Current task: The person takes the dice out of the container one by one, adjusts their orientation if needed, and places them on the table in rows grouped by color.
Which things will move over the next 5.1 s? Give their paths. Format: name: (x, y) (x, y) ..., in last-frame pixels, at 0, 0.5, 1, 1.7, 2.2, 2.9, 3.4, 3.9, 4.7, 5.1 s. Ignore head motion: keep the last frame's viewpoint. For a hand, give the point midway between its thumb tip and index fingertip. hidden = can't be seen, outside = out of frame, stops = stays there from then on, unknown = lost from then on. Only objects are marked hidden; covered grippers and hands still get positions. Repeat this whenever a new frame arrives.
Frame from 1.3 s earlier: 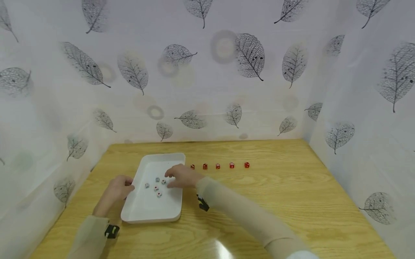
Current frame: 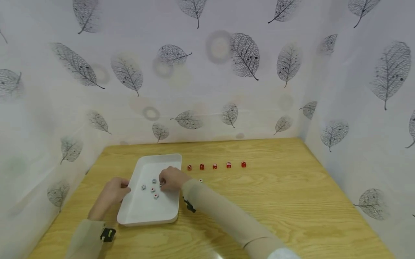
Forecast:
small white die: (161, 184) (161, 183) (163, 176) (176, 170) (192, 170) (210, 175) (212, 179) (212, 180) hidden hidden
right hand: (160, 188) (161, 187) (162, 180) (175, 174) (190, 173) (209, 178) (211, 182) (212, 183) (206, 177) (198, 173)

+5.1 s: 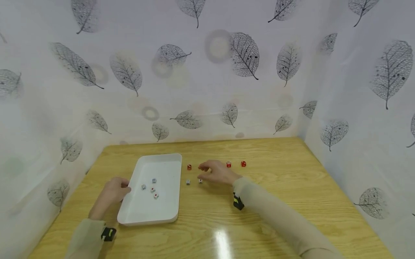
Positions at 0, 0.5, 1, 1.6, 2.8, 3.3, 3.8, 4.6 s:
small white die: (156, 196) (156, 196) (156, 196) (156, 196) (157, 191) (164, 183) (180, 177) (198, 174)
right hand: (198, 173) (183, 174) (167, 184) (159, 196) (156, 194) (162, 185) (178, 179) (196, 177)

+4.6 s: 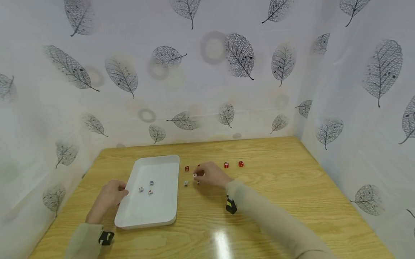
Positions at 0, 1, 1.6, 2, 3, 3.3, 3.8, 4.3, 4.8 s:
small white die: (195, 175) (216, 175) (221, 179) stops
right hand: (193, 178) (215, 178) (220, 182) (220, 182) (221, 181) (218, 177) (204, 175) (188, 175) (173, 178)

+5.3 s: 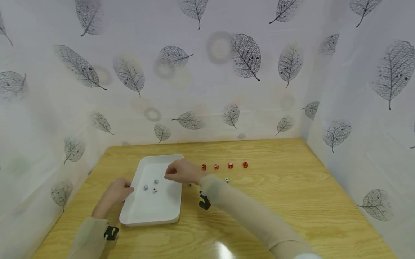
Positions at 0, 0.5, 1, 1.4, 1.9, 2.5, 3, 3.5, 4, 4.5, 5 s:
small white die: (155, 191) (155, 191) (155, 191) (155, 190) (156, 189) (159, 182) (170, 180) (183, 177) (192, 177) (206, 175) (218, 173)
right hand: (165, 179) (158, 187) (153, 193) (154, 194) (156, 192) (159, 186) (168, 183) (181, 180) (190, 180) (204, 177) (216, 175)

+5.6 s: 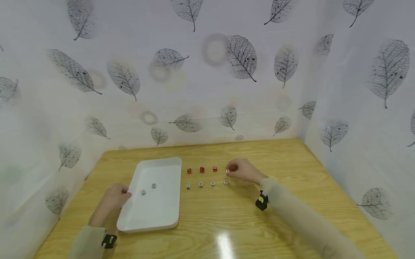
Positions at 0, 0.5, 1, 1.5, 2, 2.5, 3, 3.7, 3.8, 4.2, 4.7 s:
small white die: (228, 171) (235, 172) (237, 178) stops
right hand: (226, 174) (234, 174) (236, 181) (236, 183) (237, 183) (232, 177) (218, 174) (188, 179) (185, 180) (171, 180) (157, 180)

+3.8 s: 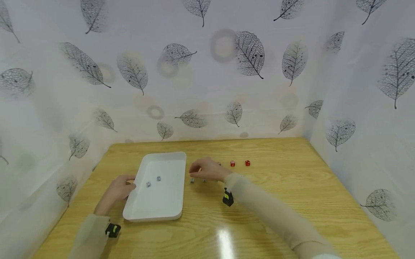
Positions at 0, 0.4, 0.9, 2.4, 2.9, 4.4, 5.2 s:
small white die: (159, 178) (159, 178) (159, 178) (159, 179) (159, 179) (183, 162) (208, 163)
right hand: (189, 175) (176, 174) (163, 174) (158, 182) (158, 181) (181, 164) (206, 166)

